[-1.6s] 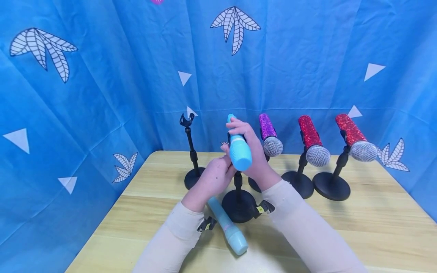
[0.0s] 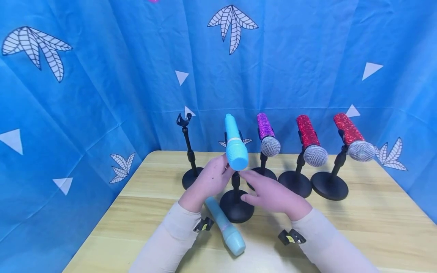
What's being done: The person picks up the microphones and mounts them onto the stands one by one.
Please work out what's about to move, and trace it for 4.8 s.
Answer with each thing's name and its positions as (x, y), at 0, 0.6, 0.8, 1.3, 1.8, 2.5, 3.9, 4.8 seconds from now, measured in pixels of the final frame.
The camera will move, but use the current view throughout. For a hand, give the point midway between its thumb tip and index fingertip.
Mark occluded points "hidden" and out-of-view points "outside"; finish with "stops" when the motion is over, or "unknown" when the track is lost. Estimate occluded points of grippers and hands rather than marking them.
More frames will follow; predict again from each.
bright blue microphone: (234, 142) (234, 142) (234, 142) (236, 142) (236, 142) (236, 144) (236, 156) (236, 160)
black microphone stand: (236, 183) (236, 184) (236, 184) (236, 185) (237, 186) (237, 186) (237, 191) (237, 194)
left hand: (236, 164) (236, 179) (236, 178) (237, 177) (238, 174) (237, 175) stops
right hand: (236, 185) (241, 212) stops

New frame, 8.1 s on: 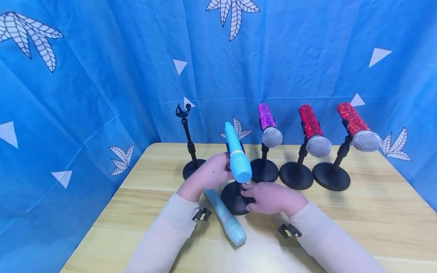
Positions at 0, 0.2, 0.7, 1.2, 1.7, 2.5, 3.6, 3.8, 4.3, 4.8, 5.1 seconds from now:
bright blue microphone: (237, 152) (238, 153) (237, 152) (238, 153) (237, 153) (228, 135) (229, 125) stops
pale blue microphone: (226, 218) (226, 218) (226, 218) (226, 218) (226, 218) (226, 218) (226, 218) (226, 218) (232, 217) (230, 221) (239, 207)
black microphone stand: (238, 187) (238, 187) (239, 187) (239, 188) (239, 187) (232, 164) (231, 153) stops
left hand: (236, 172) (234, 172) (235, 175) (231, 199) (234, 209) (226, 183) (223, 173) (213, 174) (173, 160) (177, 141) (184, 134)
right hand: (242, 200) (242, 199) (242, 200) (243, 201) (244, 211) (235, 193) (236, 179) (233, 180) (219, 196) (221, 202) (229, 193)

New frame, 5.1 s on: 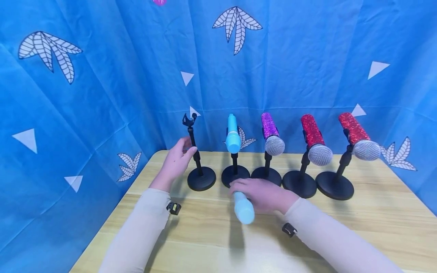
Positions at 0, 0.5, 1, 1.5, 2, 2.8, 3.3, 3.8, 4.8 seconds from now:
pale blue microphone: (242, 205) (246, 180) (251, 166) (260, 144) (263, 118) (251, 127) (250, 140) (249, 149) (248, 153)
black microphone stand: (196, 154) (196, 158) (208, 175) (229, 184) (245, 188) stops
left hand: (190, 141) (193, 143) (207, 163) (230, 174) (246, 179) (247, 180) (247, 181) (248, 179) (246, 177)
right hand: (233, 199) (244, 183) (247, 172) (250, 153) (254, 128) (237, 144) (235, 144) (235, 148) (237, 152)

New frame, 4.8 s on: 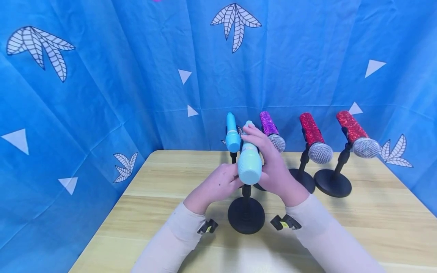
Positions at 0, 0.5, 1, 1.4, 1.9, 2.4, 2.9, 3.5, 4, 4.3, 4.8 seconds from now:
left hand: (246, 176) (248, 176) (250, 182) (247, 188) (247, 190) (248, 190) (247, 187) (248, 185) (245, 184) stops
right hand: (238, 151) (256, 162) (251, 201) (251, 217) stops

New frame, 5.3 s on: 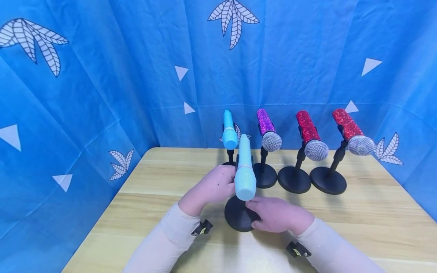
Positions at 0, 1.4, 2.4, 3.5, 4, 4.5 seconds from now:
pale blue microphone: (245, 168) (246, 168) (246, 168) (247, 169) (262, 178) (265, 189)
black microphone stand: (242, 203) (242, 203) (242, 203) (244, 207) (255, 206) (258, 213)
left hand: (239, 183) (242, 185) (243, 185) (239, 207) (243, 234) (244, 252)
right hand: (248, 214) (248, 214) (248, 214) (249, 216) (260, 224) (264, 234)

